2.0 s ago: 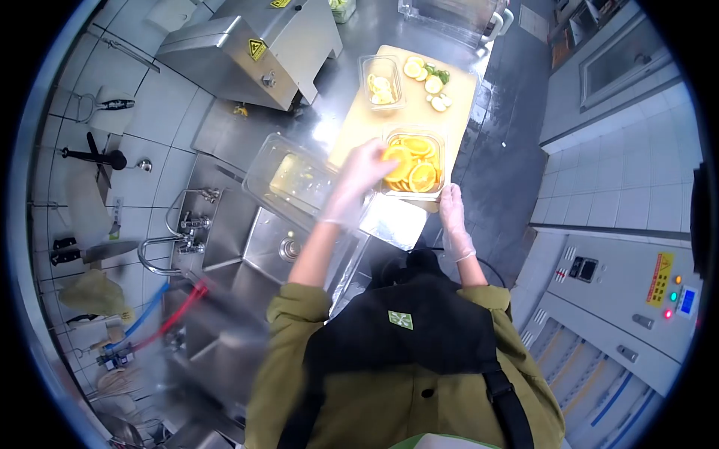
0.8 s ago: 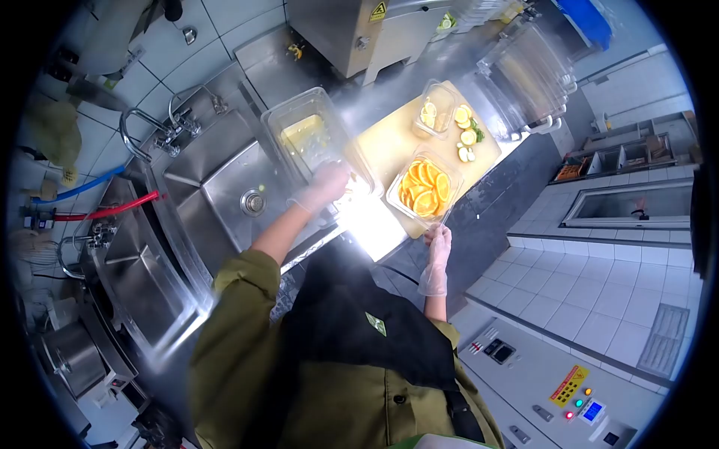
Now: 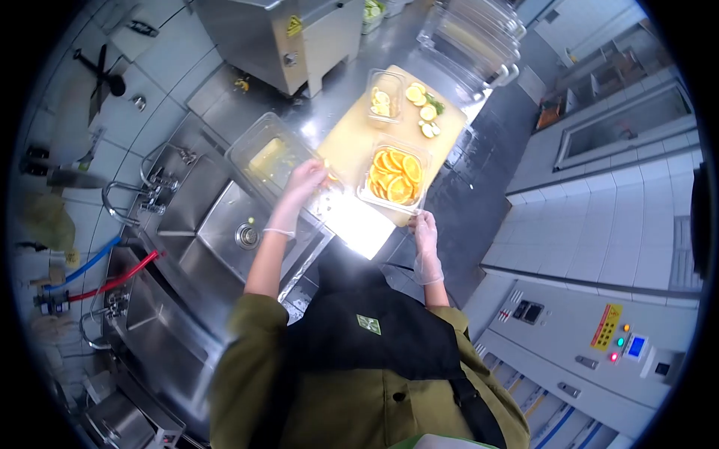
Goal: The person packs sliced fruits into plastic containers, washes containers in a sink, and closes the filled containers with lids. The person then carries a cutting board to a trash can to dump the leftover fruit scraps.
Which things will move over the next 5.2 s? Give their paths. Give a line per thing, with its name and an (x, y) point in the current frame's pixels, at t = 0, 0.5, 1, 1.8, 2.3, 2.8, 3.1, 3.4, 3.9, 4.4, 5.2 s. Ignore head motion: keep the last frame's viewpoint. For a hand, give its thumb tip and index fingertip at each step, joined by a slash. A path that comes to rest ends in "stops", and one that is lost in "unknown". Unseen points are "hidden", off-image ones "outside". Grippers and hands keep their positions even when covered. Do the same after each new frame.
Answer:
large clear plastic tub: (281, 171) (281, 171) (287, 178) (210, 262) (211, 261) (225, 268) (239, 272) (226, 256) (221, 269) (223, 273) (209, 232)
yellow fruit peel scraps: (242, 84) (242, 84) (242, 84) (242, 84) (242, 84) (242, 84) (238, 85) (232, 99) hidden hidden hidden
left hand: (328, 168)/(328, 171) (381, 199)/(384, 198) (277, 204)/(276, 212) (207, 293)/(208, 294) (203, 291)/(201, 297) (212, 296)/(211, 303) (227, 305)/(229, 307) (213, 284)/(212, 291) (212, 294)/(212, 302) (213, 293)/(212, 300) (211, 255)/(215, 257)
right hand: (420, 212)/(414, 213) (428, 217)/(421, 215) (398, 235)/(394, 244) (161, 194)/(157, 181) (168, 193)/(166, 181) (245, 72)/(251, 72) (237, 82)/(238, 79) (233, 101)/(232, 100) (198, 177)/(198, 178) (169, 235)/(171, 241) (205, 220)/(207, 213)

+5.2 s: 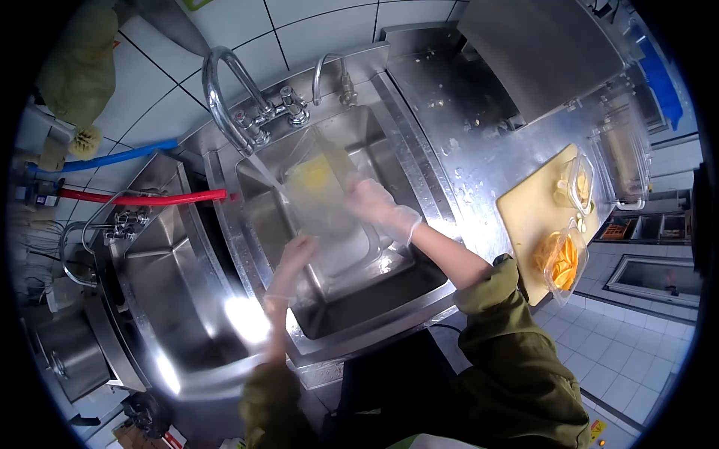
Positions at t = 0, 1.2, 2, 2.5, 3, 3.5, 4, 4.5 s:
large clear plastic tub: (326, 208) (326, 254) (336, 246) (337, 218) (328, 223) (344, 224) (341, 225) (363, 220)
left hand: (315, 240)/(316, 243) (298, 207)/(299, 209) (330, 253)/(335, 249) (295, 230)/(290, 232) (318, 243)/(310, 249) (329, 243)/(322, 249) (331, 243)/(325, 247) (352, 244)/(346, 244)
right hand: (348, 199)/(350, 188) (378, 254)/(376, 254) (324, 220)/(318, 214) (380, 208)/(382, 202) (481, 104)/(491, 97) (438, 85)/(440, 79) (439, 48)/(439, 50) (421, 68)/(415, 72)

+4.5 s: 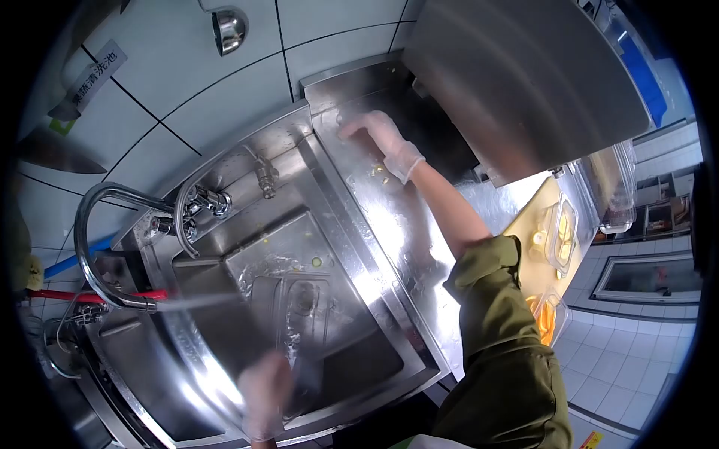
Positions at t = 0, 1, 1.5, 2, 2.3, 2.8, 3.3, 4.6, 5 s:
large clear plastic tub: (294, 337) (272, 357) (284, 362) (308, 379) (308, 369) (303, 365) (284, 375) (230, 297) (272, 340)
left hand: (286, 363)/(279, 367) (276, 380)/(267, 387) (290, 394)/(285, 395) (309, 403)/(306, 401) (306, 401)/(305, 398) (300, 396)/(297, 395) (296, 396)/(294, 395) (242, 343)/(238, 349) (222, 316)/(223, 319)
right hand: (353, 129)/(345, 134) (385, 176)/(378, 175) (211, 287)/(218, 286) (217, 291)/(235, 307) (261, 309)/(261, 280) (413, 156)/(411, 147) (215, 270)/(213, 280) (265, 283)/(269, 278) (288, 316)/(283, 318)

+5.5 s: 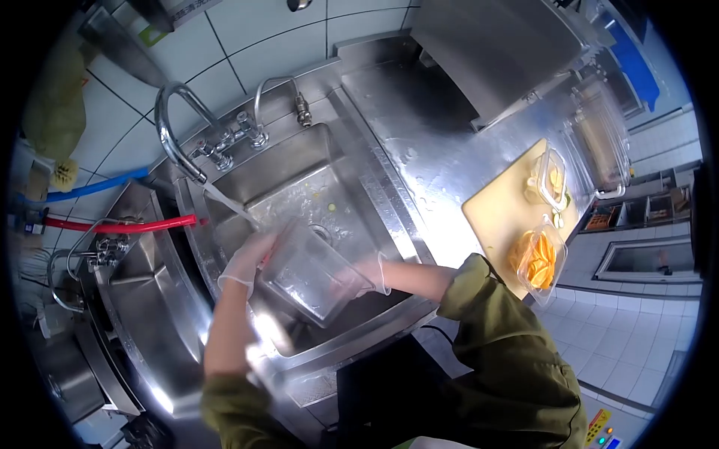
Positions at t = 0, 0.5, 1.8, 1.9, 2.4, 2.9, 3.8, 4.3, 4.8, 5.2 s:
large clear plastic tub: (312, 272) (305, 281) (415, 124) stops
left hand: (279, 224)/(278, 246) (281, 295)/(274, 292) (252, 241)/(256, 237) (243, 259)/(246, 256) (218, 283)/(238, 259) (281, 273)/(271, 264) (494, 294)/(488, 282) (513, 278)/(510, 276) unknown
right hand: (339, 299)/(330, 298) (338, 289)/(345, 295) (259, 129)/(264, 126) (258, 128)/(262, 126) (286, 162)/(260, 180) (293, 252)/(282, 254) (571, 317)/(565, 307) (598, 306)/(592, 308) (590, 306)/(576, 296) (565, 408)/(546, 370)

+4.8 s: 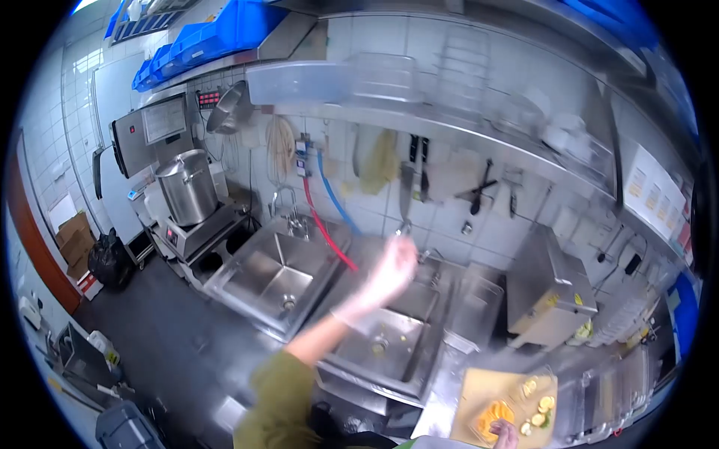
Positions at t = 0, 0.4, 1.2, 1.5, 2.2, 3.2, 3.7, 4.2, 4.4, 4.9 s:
large clear lid bunched with a small lid: hidden hidden (353, 96) (421, 219) (396, 204) (416, 234) (402, 242) (415, 309) (460, 392) outside
small clear plastic lid: hidden hidden hidden hidden (317, 48) (371, 244) (351, 248) (421, 394) (445, 441) outside
medium clear square lid: hidden hidden hidden hidden hidden hidden (318, 44) (390, 193) (431, 292) (504, 422)
left hand: (412, 257)/(411, 248) (300, 71)/(298, 64) (318, 36)/(344, 36) (352, 56)/(354, 58) (312, 21)/(326, 13) (318, 67)/(314, 67) (312, 19)/(321, 19) (315, 150)/(318, 141) (409, 262)/(410, 258) (482, 425)/(486, 413)
right hand: (501, 426)/(496, 423) (445, 339)/(447, 338) (379, 132)/(396, 132) (421, 233)/(422, 234) (414, 213)/(408, 220) (402, 256)/(413, 256) (392, 261)/(398, 261) (407, 331)/(407, 323) (446, 412)/(447, 404) outside

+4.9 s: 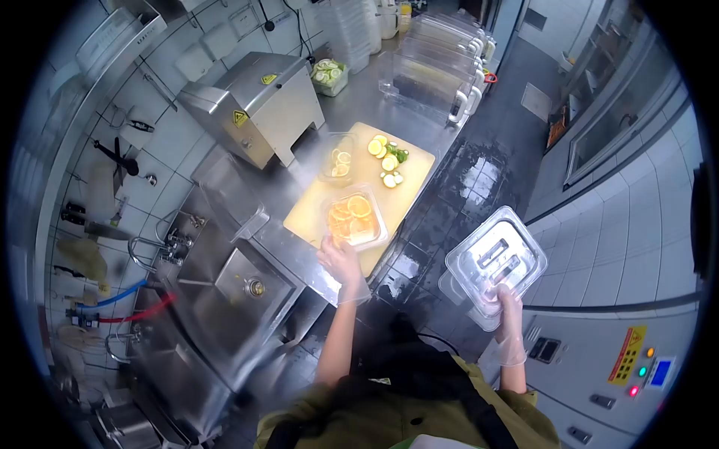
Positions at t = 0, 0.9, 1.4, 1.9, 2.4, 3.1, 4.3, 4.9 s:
large clear lid bunched with a small lid: (497, 258) (401, 253) (153, 346) (120, 343) (120, 327) (123, 327) (148, 328) (158, 344)
small clear plastic lid: (455, 286) (377, 295) hidden hidden hidden hidden hidden hidden
medium clear square lid: (353, 219) (330, 211) (53, 364) hidden hidden hidden hidden hidden
left hand: (343, 245)/(328, 237) (363, 221)/(347, 196) unknown
right hand: (503, 286)/(497, 276) (420, 276)/(415, 267) (156, 344)/(163, 351) (116, 339)/(125, 340) (119, 327)/(126, 326) (122, 326)/(129, 322) (149, 331)/(155, 325) (164, 351)/(166, 341)

